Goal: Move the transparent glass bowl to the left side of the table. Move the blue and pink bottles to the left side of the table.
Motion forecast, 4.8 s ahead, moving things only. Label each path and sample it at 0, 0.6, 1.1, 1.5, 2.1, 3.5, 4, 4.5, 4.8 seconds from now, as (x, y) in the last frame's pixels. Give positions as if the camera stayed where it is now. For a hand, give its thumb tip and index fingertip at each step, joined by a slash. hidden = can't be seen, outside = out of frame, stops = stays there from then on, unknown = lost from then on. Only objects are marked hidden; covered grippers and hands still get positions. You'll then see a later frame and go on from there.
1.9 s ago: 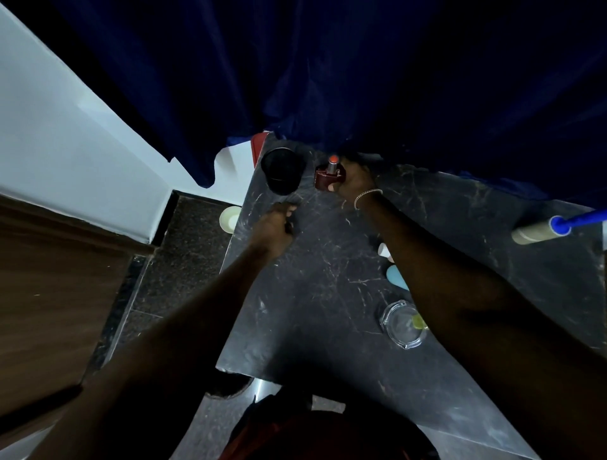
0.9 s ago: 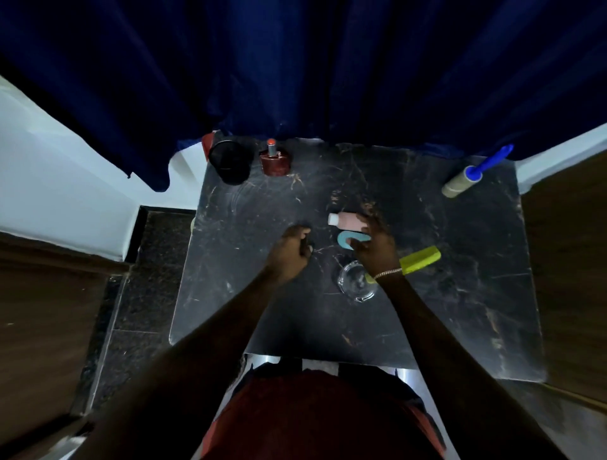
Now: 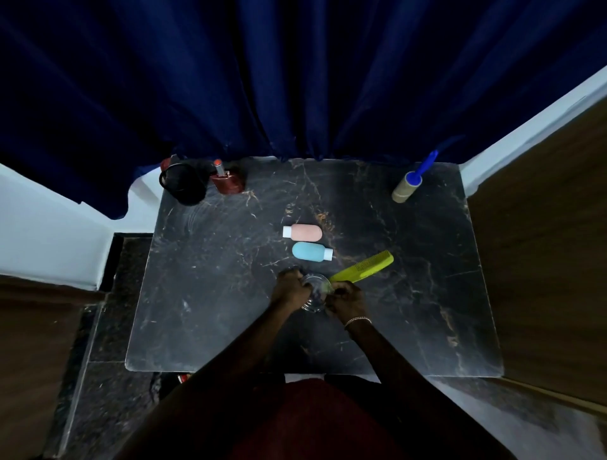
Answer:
transparent glass bowl: (317, 292) (286, 277) (213, 231) (190, 226) (184, 227) stops
left hand: (311, 285)/(306, 283) (278, 251)/(270, 261) (202, 239)/(198, 233) (178, 235)/(170, 229) (169, 235)/(165, 231) (181, 251)/(170, 235) (290, 265)/(286, 237) (313, 265)/(316, 244) (309, 260)/(314, 244)
right hand: (324, 301)/(329, 295) (293, 288)/(300, 281) (236, 238)/(228, 234) (201, 224)/(202, 212) (195, 225)/(196, 216) (219, 239)/(224, 223) (307, 250)/(308, 226) (317, 224)/(312, 211) (318, 223)/(313, 214)

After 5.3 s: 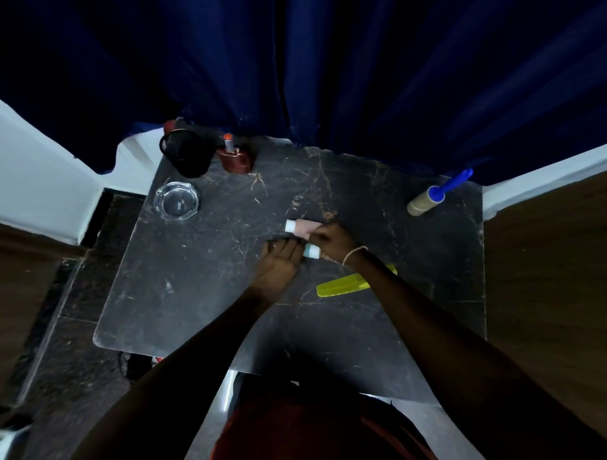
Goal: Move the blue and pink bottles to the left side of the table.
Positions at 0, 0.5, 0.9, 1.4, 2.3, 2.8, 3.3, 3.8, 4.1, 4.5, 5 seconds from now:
light blue bottle with white cap: (308, 249) (256, 215) (231, 187) (226, 190) stops
pink bottle with white cap: (304, 229) (304, 229) (304, 229) (304, 229) (304, 229) (304, 229) (304, 229) (299, 228) (306, 228) (298, 231) (250, 238)
left hand: (292, 266)/(296, 247) (239, 229)/(233, 200) (221, 197)/(220, 183) (210, 195)/(211, 193) (216, 202)/(220, 187) (213, 203)/(217, 186) (228, 225)/(220, 219) (282, 237)/(284, 211) (299, 236)/(297, 214) (293, 239)/(293, 218) (240, 252)/(240, 242)
right hand: (308, 235)/(314, 244) (264, 219)/(260, 214) (228, 205)/(234, 188) (220, 201)/(227, 189) (224, 199)/(225, 185) (224, 204)/(228, 180) (245, 218)/(255, 195) (304, 240)/(312, 211) (311, 239)/(314, 212) (313, 239)/(305, 211) (249, 258)/(257, 239)

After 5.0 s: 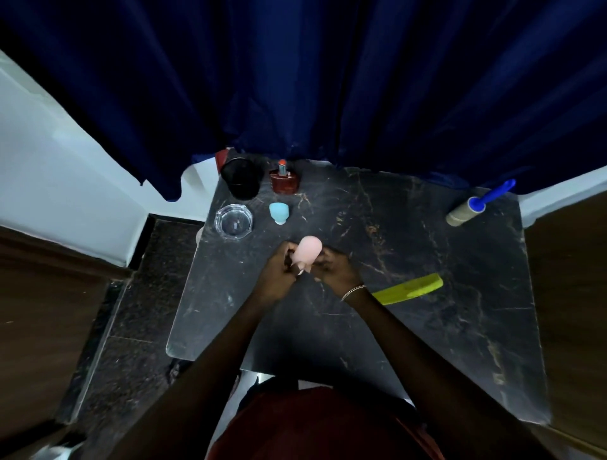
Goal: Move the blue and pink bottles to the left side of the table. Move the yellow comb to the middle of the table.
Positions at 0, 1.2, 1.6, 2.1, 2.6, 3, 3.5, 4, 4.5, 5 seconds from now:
pink bottle with white cap: (306, 252) (270, 245) stops
yellow comb: (408, 289) (408, 289) (408, 289) (408, 289) (408, 289) (409, 289) (412, 285) (397, 275) (343, 236) (315, 220)
left hand: (299, 265)/(298, 256) (259, 255)/(263, 242) (258, 259)/(261, 244) (270, 286)/(265, 272) (350, 293)/(345, 277) (384, 306)/(383, 289) (388, 307)/(382, 280) (376, 293)/(375, 291) (329, 271)/(329, 266) (310, 264)/(304, 258)
right hand: (308, 270)/(313, 253) (273, 253)/(276, 241) (272, 255)/(277, 243) (300, 277)/(307, 259) (382, 300)/(392, 296) (408, 294)/(418, 299) (398, 289)/(413, 296) (396, 297)/(392, 291) (346, 257)/(346, 252) (317, 232)/(321, 230)

